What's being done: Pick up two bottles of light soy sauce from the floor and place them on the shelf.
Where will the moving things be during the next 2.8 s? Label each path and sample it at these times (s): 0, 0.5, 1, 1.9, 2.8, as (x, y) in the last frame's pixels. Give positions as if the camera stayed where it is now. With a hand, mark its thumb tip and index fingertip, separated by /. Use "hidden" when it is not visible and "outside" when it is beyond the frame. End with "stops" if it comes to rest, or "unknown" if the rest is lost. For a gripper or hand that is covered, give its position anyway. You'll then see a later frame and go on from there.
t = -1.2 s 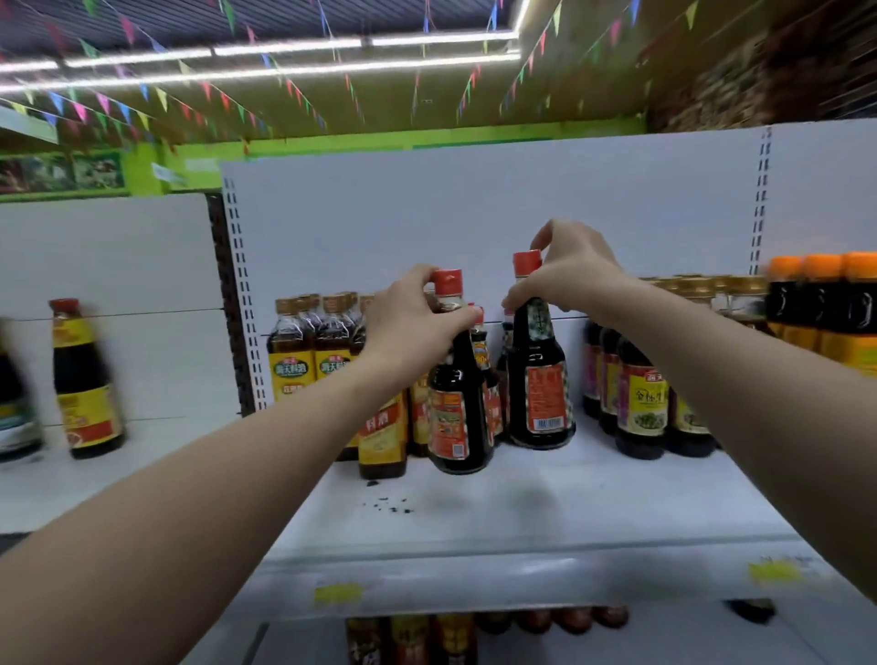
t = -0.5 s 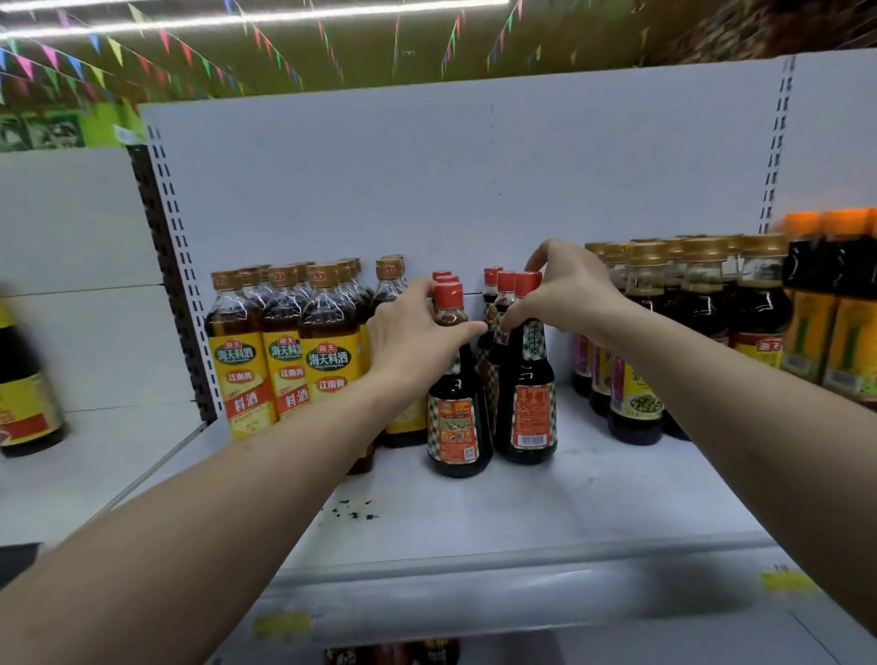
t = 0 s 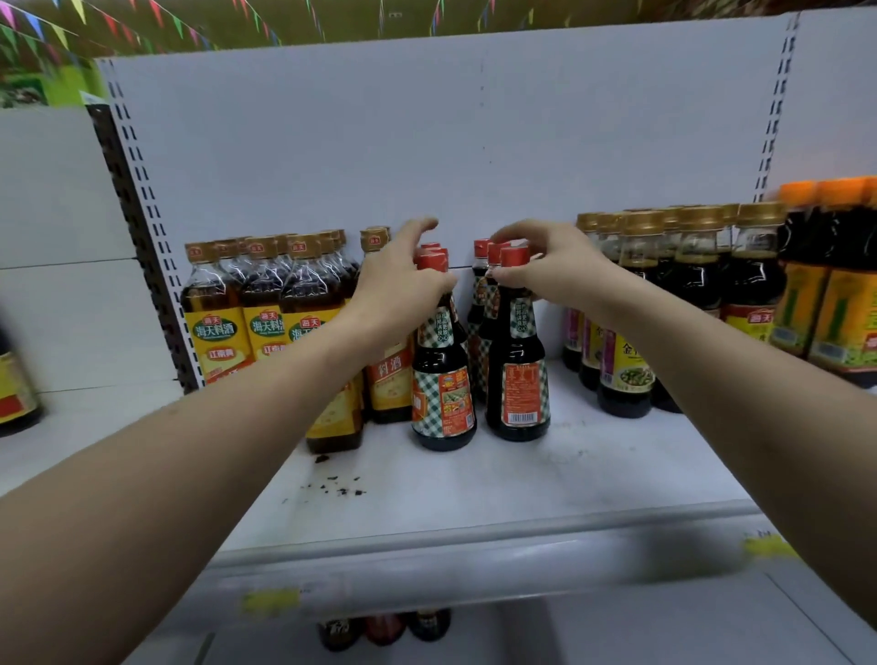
left hand: (451, 270)/(439, 224) (459, 284)/(440, 248) (469, 284)/(431, 253) (466, 311)/(441, 246) (466, 306)/(437, 240)
right hand: (492, 271)/(491, 245) (492, 283)/(520, 254) (511, 282)/(529, 252) (499, 303)/(517, 246) (498, 302)/(518, 243)

